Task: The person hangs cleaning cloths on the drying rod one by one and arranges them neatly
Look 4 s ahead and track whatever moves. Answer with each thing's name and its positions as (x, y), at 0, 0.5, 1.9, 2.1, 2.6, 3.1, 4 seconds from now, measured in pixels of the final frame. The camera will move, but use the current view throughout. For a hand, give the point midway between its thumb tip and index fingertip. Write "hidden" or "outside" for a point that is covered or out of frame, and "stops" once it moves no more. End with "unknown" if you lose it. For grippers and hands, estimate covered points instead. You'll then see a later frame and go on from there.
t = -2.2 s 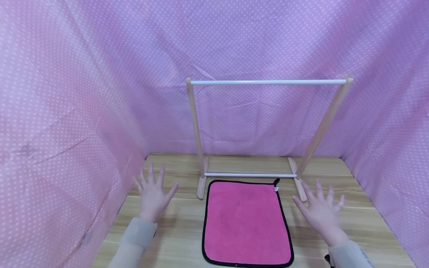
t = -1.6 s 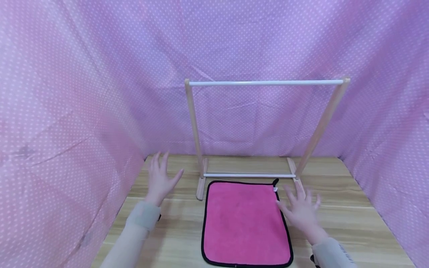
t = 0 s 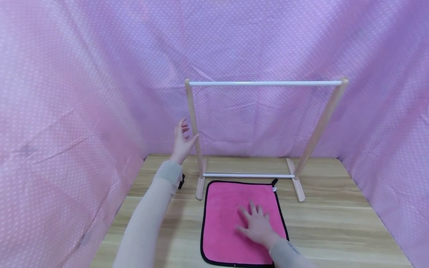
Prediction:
right hand: (235, 219) (232, 224) (233, 228) stops

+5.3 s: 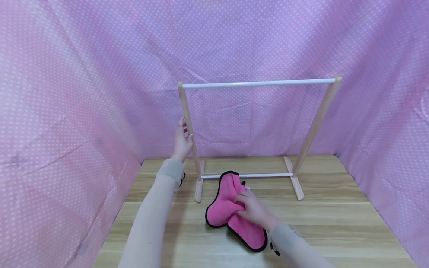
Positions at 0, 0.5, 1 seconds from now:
pink cleaning cloth with black trim: (235, 206) (236, 191) (237, 171)
right hand: (233, 210) (236, 195) (240, 176)

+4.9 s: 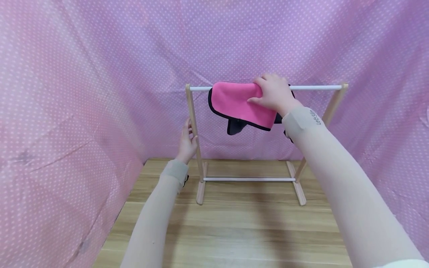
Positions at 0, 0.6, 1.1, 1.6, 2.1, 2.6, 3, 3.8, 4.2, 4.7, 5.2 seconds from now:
pink cleaning cloth with black trim: (249, 95) (251, 94) (251, 94) (252, 95) (251, 94) (252, 93) (258, 94) (261, 95) (258, 95) (254, 93) (253, 89)
left hand: (191, 127) (191, 127) (194, 113) (213, 96) (211, 100) (198, 97) (200, 102) (206, 88) (206, 83) (199, 78) (195, 82)
right hand: (251, 92) (260, 90) (265, 90) (282, 89) (289, 90) (296, 79) (315, 83) (308, 89) (302, 85) (300, 83) (307, 81)

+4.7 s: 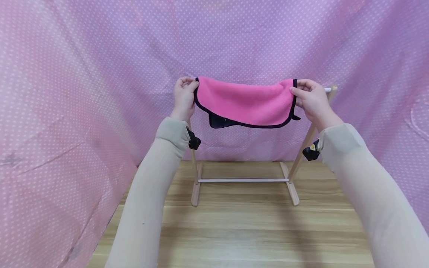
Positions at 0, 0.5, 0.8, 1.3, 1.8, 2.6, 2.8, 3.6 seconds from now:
left hand: (193, 79) (190, 83) (192, 95) (195, 104) (198, 111) (201, 113) (200, 116) (193, 136)
right hand: (290, 85) (297, 83) (300, 94) (303, 96) (305, 96) (301, 105) (300, 111) (294, 137)

